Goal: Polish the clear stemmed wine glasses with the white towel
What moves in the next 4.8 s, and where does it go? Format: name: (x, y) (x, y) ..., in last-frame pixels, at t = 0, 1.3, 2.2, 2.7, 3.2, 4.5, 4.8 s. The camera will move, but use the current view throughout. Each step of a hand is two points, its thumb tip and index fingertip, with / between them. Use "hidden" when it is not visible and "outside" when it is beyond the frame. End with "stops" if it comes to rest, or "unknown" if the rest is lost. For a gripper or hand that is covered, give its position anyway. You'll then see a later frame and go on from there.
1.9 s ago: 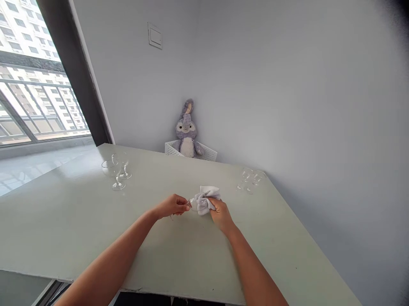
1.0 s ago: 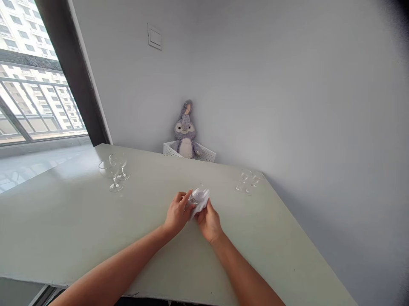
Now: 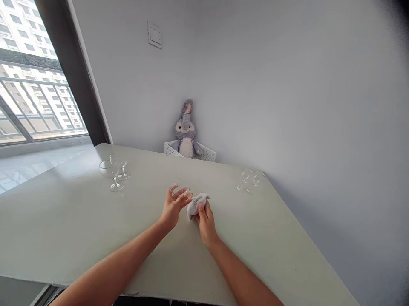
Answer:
white towel: (197, 205) (192, 246) (193, 245) (189, 222) (206, 211) (200, 226) (201, 222)
clear stemmed wine glass: (181, 195) (239, 188) (254, 189) (250, 190) stops
clear stemmed wine glass: (111, 172) (111, 172) (111, 172) (111, 172) hidden (195, 205) (196, 205)
left hand: (184, 192)/(178, 186) (202, 227)/(206, 213) (201, 224)/(203, 216) (171, 187)/(168, 184) unknown
right hand: (202, 203)/(196, 199) (232, 193)/(231, 194) (253, 197)/(256, 195) (195, 208)/(195, 209) (211, 199)/(211, 201) (201, 212)/(198, 210) (202, 207)/(200, 207)

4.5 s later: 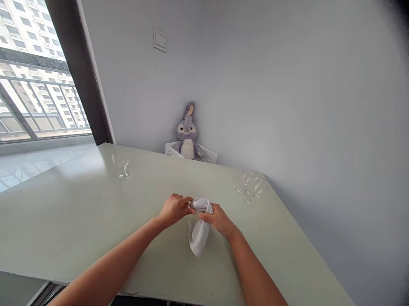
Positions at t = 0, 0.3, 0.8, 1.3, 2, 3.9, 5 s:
white towel: (201, 226) (201, 223) (208, 232) (202, 228) (205, 195) (207, 197) (193, 231)
clear stemmed wine glass: (196, 206) (197, 205) (196, 216) (197, 213) (189, 198) (181, 193) (191, 200)
left hand: (195, 210)/(192, 206) (195, 207)/(193, 208) (194, 214)/(193, 224) (195, 212)/(189, 222) (188, 201)/(184, 210) (182, 188)/(184, 189) (197, 209)/(190, 191)
right hand: (202, 213)/(198, 210) (203, 207)/(200, 208) (206, 218)/(204, 219) (204, 222)/(200, 217) (205, 206)/(202, 195) (211, 201)/(202, 202) (195, 205)/(194, 208)

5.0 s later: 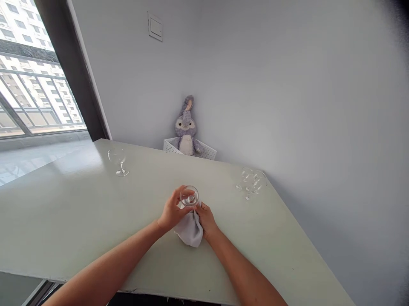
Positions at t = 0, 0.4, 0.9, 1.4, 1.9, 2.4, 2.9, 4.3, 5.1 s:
white towel: (190, 229) (191, 231) (191, 231) (191, 231) (191, 231) (191, 231) (191, 226) (202, 220) (206, 222)
clear stemmed wine glass: (189, 198) (180, 190) (229, 186) (242, 184) stops
clear stemmed wine glass: (118, 161) (118, 161) (118, 161) (118, 161) (118, 161) (128, 161) (136, 161) (196, 203) (197, 211)
left hand: (195, 206)/(188, 188) (186, 196)/(177, 181) (195, 209)/(194, 193) (193, 207)/(193, 193) (162, 179)/(155, 173) unknown
right hand: (193, 202)/(192, 206) (199, 202)/(198, 196) (219, 192)/(217, 193) (236, 191)/(234, 196) (240, 193)/(240, 193) (211, 198)/(208, 202) (196, 208)/(199, 215) (205, 206)/(199, 205) (206, 221)/(203, 217)

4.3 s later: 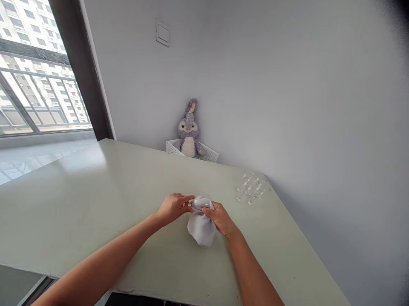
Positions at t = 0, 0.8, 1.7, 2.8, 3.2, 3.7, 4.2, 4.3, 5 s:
white towel: (202, 223) (206, 224) (219, 202) (195, 197) (208, 209) (193, 208) (201, 214) (197, 215) (207, 207)
clear stemmed wine glass: (196, 205) (198, 213) (187, 194) (190, 210) (204, 218) (196, 196) (197, 196) (195, 196) (190, 199)
left hand: (194, 209)/(195, 203) (196, 215)/(191, 223) (189, 196)/(189, 199) (193, 220)/(192, 221) (195, 226)/(194, 224) (195, 207)/(190, 207) (199, 211)/(195, 207) (197, 205)/(195, 198) (199, 211)/(197, 198)
right hand: (205, 209)/(200, 208) (206, 224)/(203, 219) (224, 195)/(224, 192) (197, 208)/(190, 205) (213, 198)/(212, 207) (201, 201)/(196, 200) (203, 201)/(198, 205) (202, 201)/(197, 204) unknown

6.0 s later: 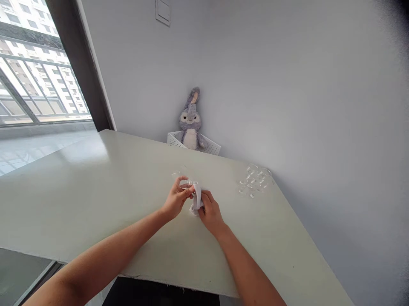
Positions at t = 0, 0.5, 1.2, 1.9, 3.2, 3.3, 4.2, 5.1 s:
white towel: (197, 199) (197, 209) (196, 209) (189, 222) (184, 228) (184, 228) (185, 227) (192, 193)
clear stemmed wine glass: (183, 182) (183, 182) (184, 186) (183, 188) (251, 186) (252, 187) (252, 194) (252, 194)
left hand: (192, 187)/(188, 179) (189, 183)/(188, 182) (191, 192)/(185, 183) (189, 189)/(183, 183) (194, 200)/(197, 195) (193, 198)/(195, 195) (182, 201)/(179, 201) (189, 195)/(189, 199)
right hand: (200, 204)/(194, 195) (205, 193)/(196, 200) (202, 195)/(196, 200) (196, 202)/(192, 195) (247, 195)/(244, 197) (247, 197)/(245, 199) (277, 195)/(275, 191) (277, 192)/(274, 188)

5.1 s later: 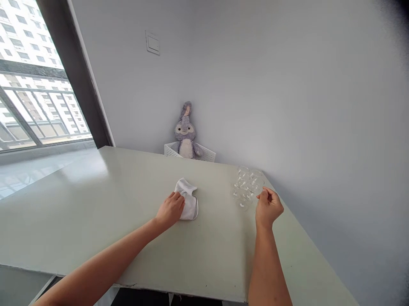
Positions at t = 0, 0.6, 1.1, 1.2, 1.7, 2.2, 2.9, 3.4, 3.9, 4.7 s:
white towel: (187, 200) (213, 191) (162, 168) (145, 167) (58, 188) (123, 191) (107, 214) (147, 220) (199, 203) (216, 202)
left hand: (184, 202)/(185, 206) (219, 204)/(220, 193) (172, 173)/(169, 167) (156, 172)/(153, 166) (87, 184)/(70, 183) (135, 198)/(132, 190) (122, 224)/(122, 212) (158, 237)/(160, 219) (179, 248)/(185, 249) (181, 242)/(185, 246)
right hand: (266, 191)/(263, 188) (248, 189)/(246, 185) (237, 191)/(235, 188) (236, 191)/(233, 189) (235, 191)/(233, 188) (223, 193)/(219, 191) (217, 196)/(214, 194) (202, 199)/(198, 198) (188, 212)/(194, 204) (206, 202)/(205, 194)

